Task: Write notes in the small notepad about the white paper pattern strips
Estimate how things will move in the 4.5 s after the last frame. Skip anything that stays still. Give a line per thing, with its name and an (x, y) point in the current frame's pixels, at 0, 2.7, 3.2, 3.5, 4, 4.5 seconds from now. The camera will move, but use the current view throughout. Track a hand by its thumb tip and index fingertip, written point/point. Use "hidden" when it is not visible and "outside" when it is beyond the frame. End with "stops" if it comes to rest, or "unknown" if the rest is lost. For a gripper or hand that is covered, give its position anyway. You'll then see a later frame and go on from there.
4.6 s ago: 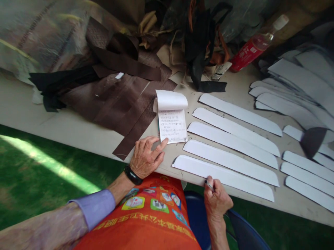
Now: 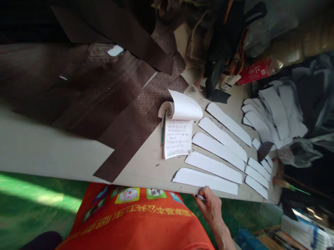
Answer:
clear ballpoint pen: (201, 199) (194, 182) (195, 180) (200, 190) (199, 194) (198, 195)
right hand: (195, 194)/(200, 200) (190, 184)/(197, 182) (191, 182)/(198, 181) (196, 189)/(198, 190) (196, 197)/(197, 193) (199, 199)/(196, 193)

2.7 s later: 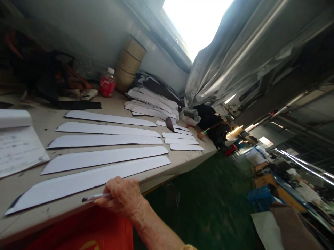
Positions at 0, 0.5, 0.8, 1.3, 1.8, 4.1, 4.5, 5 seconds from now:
clear ballpoint pen: (99, 197) (100, 194) (109, 198) (104, 203) (103, 206) (84, 200) (103, 176) (101, 183)
right hand: (90, 206)/(106, 194) (93, 202)/(107, 191) (96, 201)/(109, 200) (92, 209)/(110, 205) (95, 208)/(110, 207) (107, 175)/(86, 198) (99, 171)/(85, 203) (90, 184)/(95, 177)

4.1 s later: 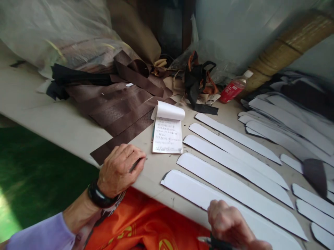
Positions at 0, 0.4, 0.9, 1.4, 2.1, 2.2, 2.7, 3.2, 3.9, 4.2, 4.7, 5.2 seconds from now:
clear ballpoint pen: (219, 243) (240, 226) (226, 221) (223, 219) (223, 224) (223, 223) (221, 219) (221, 215) (246, 208) (218, 158) (194, 146) (192, 147)
left hand: (144, 157)/(144, 157) (142, 158)/(144, 158) (142, 158)/(144, 158) (143, 157)/(143, 158) (147, 159)/(142, 154) (147, 159)/(142, 153) (148, 159)/(143, 155) (149, 160)/(144, 156) (158, 150)/(160, 145) (161, 148)/(168, 144) stops
right hand: outside/(216, 234) (247, 225)/(205, 227) (214, 209)/(216, 201) (207, 195)/(211, 192) (205, 197)/(208, 191) (205, 197)/(207, 190) (204, 196)/(207, 189) (206, 192)/(209, 187) (218, 182)/(220, 183) (197, 143)/(199, 144) (178, 139)/(179, 141) (176, 139)/(175, 141)

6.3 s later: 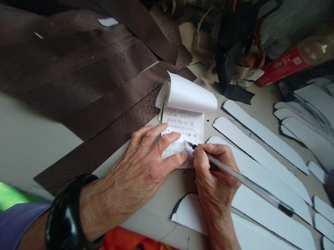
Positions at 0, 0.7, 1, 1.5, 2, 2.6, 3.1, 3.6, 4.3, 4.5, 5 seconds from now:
clear ballpoint pen: (237, 176) (238, 176) (238, 177) (239, 178) (242, 180) (281, 193) (288, 191) (289, 185) (284, 178) stops
left hand: (172, 161)/(187, 154) (171, 161)/(186, 155) (171, 161)/(186, 155) (173, 160)/(186, 154) (172, 162)/(186, 156) (163, 164)/(181, 162) (141, 176)/(163, 174) (143, 173)/(165, 161) stops
right hand: (200, 150)/(199, 152) (200, 150)/(200, 153) (200, 151)/(199, 154) (201, 153)/(199, 156) (202, 153)/(202, 155) (240, 155)/(249, 161) (253, 158)/(264, 166) (260, 153)/(262, 161) (263, 153)/(262, 158) (264, 152)/(263, 157) (265, 152)/(262, 155)

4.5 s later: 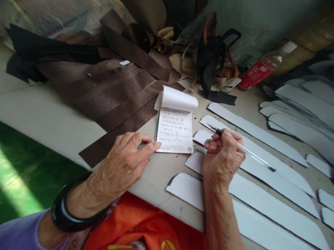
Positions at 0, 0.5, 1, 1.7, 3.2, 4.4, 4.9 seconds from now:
clear ballpoint pen: (241, 147) (242, 147) (246, 149) (229, 151) hidden hidden hidden
right hand: (225, 130)/(227, 135) (226, 130)/(228, 134) (230, 131)/(231, 135) (204, 137)/(210, 140) unknown

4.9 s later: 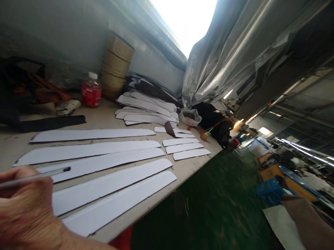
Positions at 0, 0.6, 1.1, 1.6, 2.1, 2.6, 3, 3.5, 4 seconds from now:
clear ballpoint pen: hidden (25, 191) outside outside outside outside outside outside outside

